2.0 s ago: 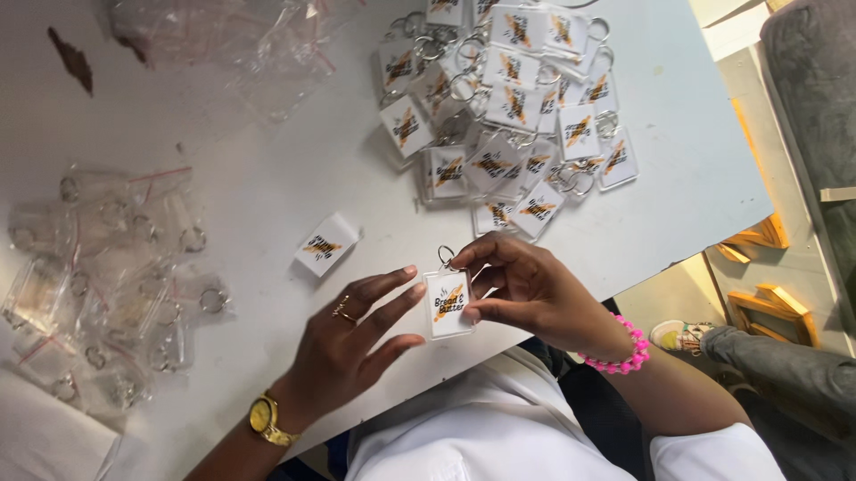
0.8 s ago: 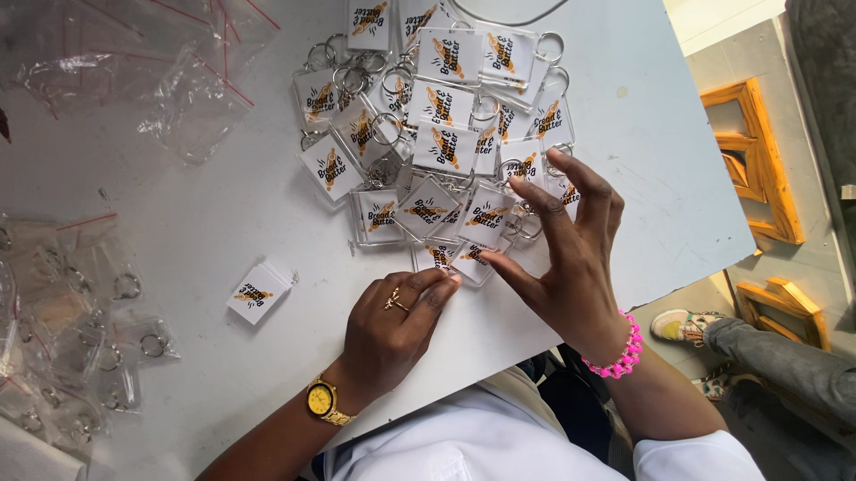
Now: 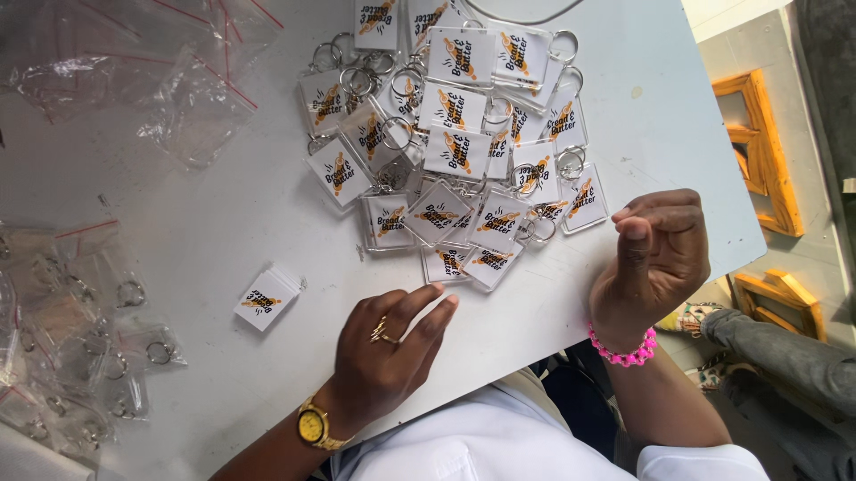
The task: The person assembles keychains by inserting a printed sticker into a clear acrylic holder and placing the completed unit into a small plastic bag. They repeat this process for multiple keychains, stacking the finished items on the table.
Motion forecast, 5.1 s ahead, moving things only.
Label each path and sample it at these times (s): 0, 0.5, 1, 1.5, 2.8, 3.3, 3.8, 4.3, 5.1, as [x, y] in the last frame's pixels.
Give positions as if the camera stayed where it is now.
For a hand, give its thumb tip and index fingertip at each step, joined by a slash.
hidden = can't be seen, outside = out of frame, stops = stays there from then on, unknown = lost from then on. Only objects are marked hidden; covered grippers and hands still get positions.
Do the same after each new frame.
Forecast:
small clear zip bag: hidden hidden hidden hidden [51, 358] [197, 353] [195, 331] [183, 364] [207, 344]
clear acrylic holder with key ring: hidden hidden hidden hidden [54, 360] [200, 355] [200, 332] [182, 361] [207, 342]
left hand: [445, 313]/[452, 300] [262, 359]/[265, 349] outside/[118, 478] [128, 473]/outside [102, 369]/outside [158, 399]/[185, 379] [153, 353]/[172, 341] [165, 365]/[174, 359] [162, 353]/[193, 341]
right hand: [638, 215]/[630, 232] [620, 226]/[620, 243] [258, 438]/[257, 429] [213, 429]/[194, 450] [40, 341]/[22, 339] [207, 327]/[219, 316] [224, 336]/[227, 307] [202, 350]/[213, 338] [231, 327]/[241, 335]

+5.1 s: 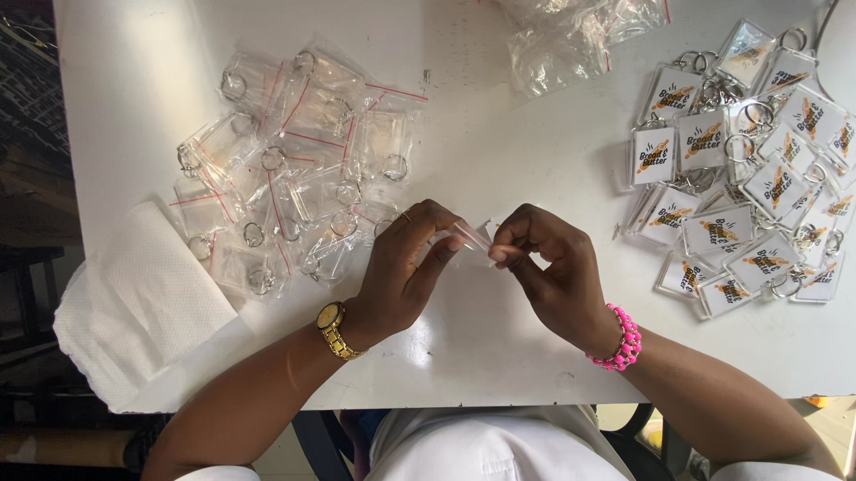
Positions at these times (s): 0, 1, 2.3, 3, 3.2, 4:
small clear zip bag: [471, 247] [472, 257] [476, 236] stops
clear acrylic holder with key ring: [472, 246] [473, 253] [477, 230] stops
left hand: [448, 235]/[465, 239] [468, 246]/[462, 232] [467, 245]/[467, 244] [466, 245]/[468, 242] [468, 245]/[468, 241] [478, 264]/[477, 254]
right hand: [492, 244]/[494, 255] [490, 248]/[490, 253] [485, 253]/[482, 254] [480, 258]/[479, 253] stops

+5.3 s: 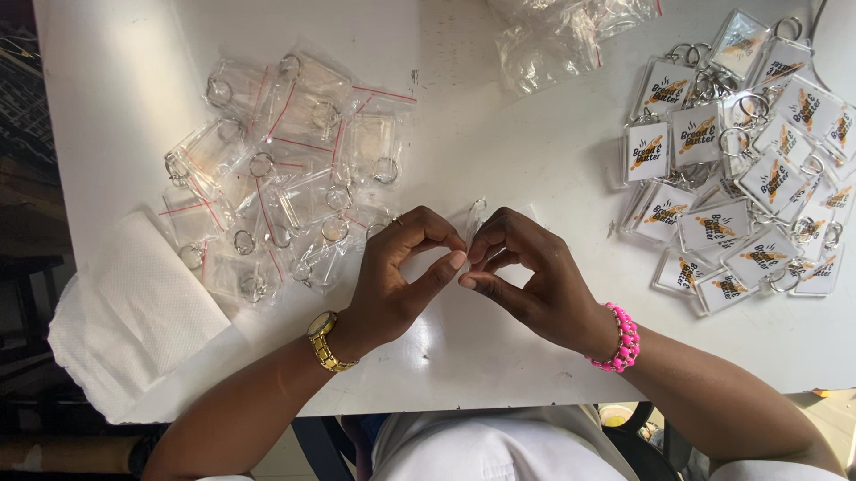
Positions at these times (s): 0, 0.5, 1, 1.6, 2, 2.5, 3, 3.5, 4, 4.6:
small clear zip bag: [469, 228] [469, 228] [470, 229] [468, 229] [467, 230] [468, 230] [467, 240] [462, 235] [450, 248] [475, 225]
clear acrylic holder with key ring: [472, 223] [472, 224] [473, 225] [472, 225] [471, 225] [471, 226] [468, 233] [459, 228] [445, 243] [479, 225]
left hand: [459, 255]/[460, 254] [460, 254]/[461, 253] [462, 253]/[462, 255] [466, 263]/[462, 257] [464, 259]/[462, 259] [466, 261]/[463, 263] [461, 263]/[456, 268] [458, 267]/[454, 272] [464, 287]/[465, 295] [427, 216]/[432, 215]
right hand: [460, 277]/[471, 258] [459, 280]/[472, 259] [461, 277]/[471, 259] [460, 278]/[471, 262] [458, 279]/[471, 261] [461, 279]/[471, 263] [475, 270]/[475, 271] [495, 263]/[472, 272] [477, 266]/[474, 265] [517, 222]/[510, 224]

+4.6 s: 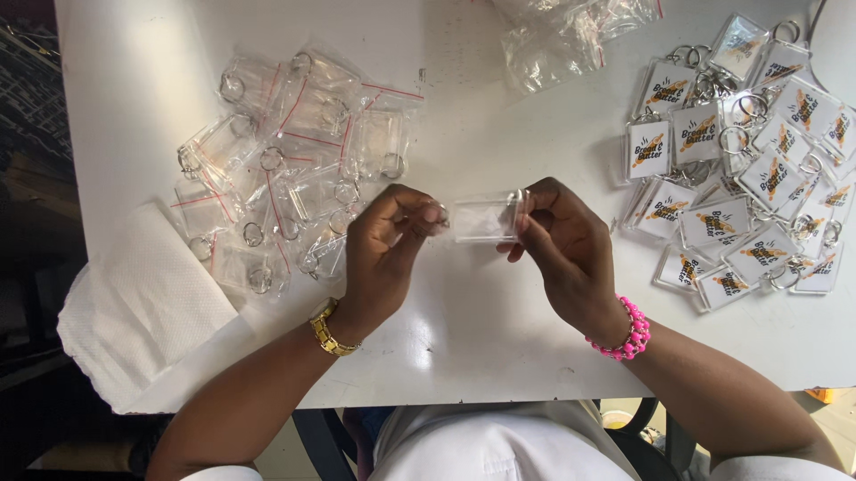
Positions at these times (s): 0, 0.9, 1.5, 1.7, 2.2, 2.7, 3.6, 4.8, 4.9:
small clear zip bag: [479, 218] [411, 211] [437, 257] [439, 241] [443, 257] [458, 214] [439, 191] stops
clear acrylic holder with key ring: [483, 219] [551, 174] [521, 202] [536, 243] [539, 291] [539, 279] [568, 250] [488, 260] [474, 251]
left hand: [432, 209]/[437, 209] [403, 198]/[404, 210] [402, 229]/[411, 257] [376, 214]/[396, 243] [386, 225]/[398, 255] [440, 223]/[443, 229] [425, 223]/[366, 174] [452, 265]/[469, 263] [452, 258]/[470, 249]
right hand: [520, 216]/[513, 219] [584, 170]/[584, 162] [553, 188]/[555, 177] [551, 185]/[523, 210] [495, 236]/[489, 260] [520, 211]/[509, 227] [590, 177]/[566, 188] [588, 166]/[578, 181] [586, 170]/[573, 180]

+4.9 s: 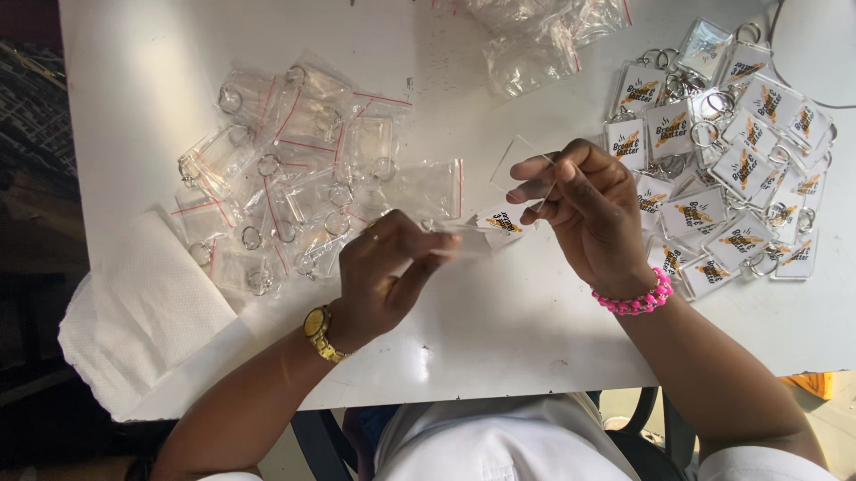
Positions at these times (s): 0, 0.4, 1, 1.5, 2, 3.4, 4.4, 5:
clear acrylic holder with key ring: [463, 246] [433, 213] [433, 241] [416, 215] [410, 203] [419, 208] [468, 231] [480, 235]
clear acrylic cover plate: [523, 168] [515, 190] [519, 207] hidden hidden hidden [538, 287] [539, 288]
printed logo paper insert: [502, 223] [502, 223] [502, 223] [502, 223] [502, 227] [479, 278] [468, 232] [480, 235]
left hand: [443, 253]/[459, 244] [411, 226]/[421, 198] [437, 222]/[412, 205] [413, 205]/[399, 182] [394, 185]/[412, 198] [394, 191]/[433, 187] [443, 224]/[467, 220] [460, 238]/[470, 233]
right hand: [566, 167]/[555, 177] [555, 180]/[555, 189] [535, 187]/[522, 172] [492, 236]/[495, 207] [502, 250]/[493, 213] [501, 285]/[504, 282] [472, 245]/[492, 244] [476, 240]/[490, 243]

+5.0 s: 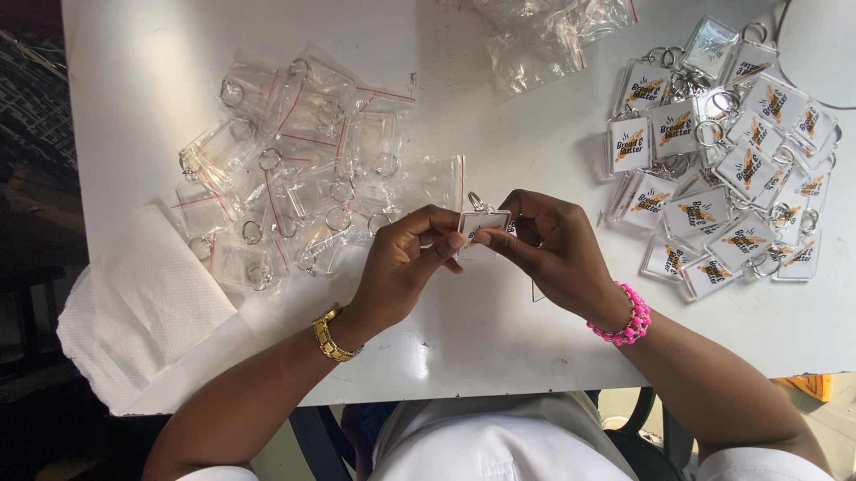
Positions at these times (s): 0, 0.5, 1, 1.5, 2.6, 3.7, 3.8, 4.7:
clear acrylic holder with key ring: [481, 231] [482, 242] [474, 233] [470, 252] [459, 238] [463, 234] [463, 234] [467, 257]
clear acrylic cover plate: [540, 285] [534, 290] [531, 292] [523, 297] [530, 305] [530, 308] [530, 308] [549, 314]
printed logo paper insert: [481, 231] [482, 243] [474, 234] [470, 255] [462, 238] [463, 234] [463, 234] [468, 258]
left hand: [462, 234]/[471, 229] [481, 267]/[473, 213] [466, 254]/[453, 208] [486, 274]/[478, 260] [467, 252]/[470, 228] [454, 241]/[461, 238] [454, 241]/[462, 230] [447, 264]/[486, 230]
right hand: [478, 236]/[492, 239] [480, 229]/[490, 243] [480, 239]/[490, 246] [478, 240]/[495, 258] [486, 237]/[493, 263] [475, 241]/[468, 252] [476, 241]/[467, 252] [466, 262]/[470, 280]

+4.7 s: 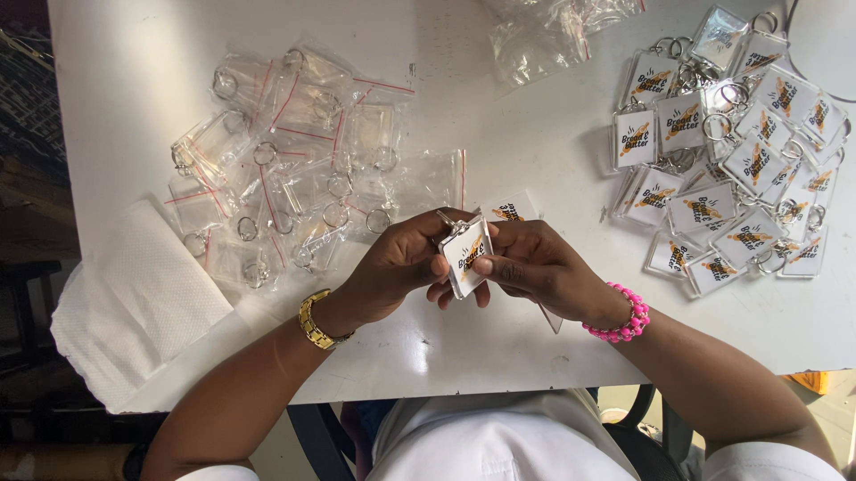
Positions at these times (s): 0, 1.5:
clear acrylic holder with key ring: [467, 255] [446, 223]
clear acrylic cover plate: [551, 314] [535, 290]
printed logo paper insert: [468, 257] [473, 227]
left hand: [447, 263]/[487, 227] [436, 221]/[463, 207]
right hand: [466, 260]/[470, 278] [507, 212]/[516, 202]

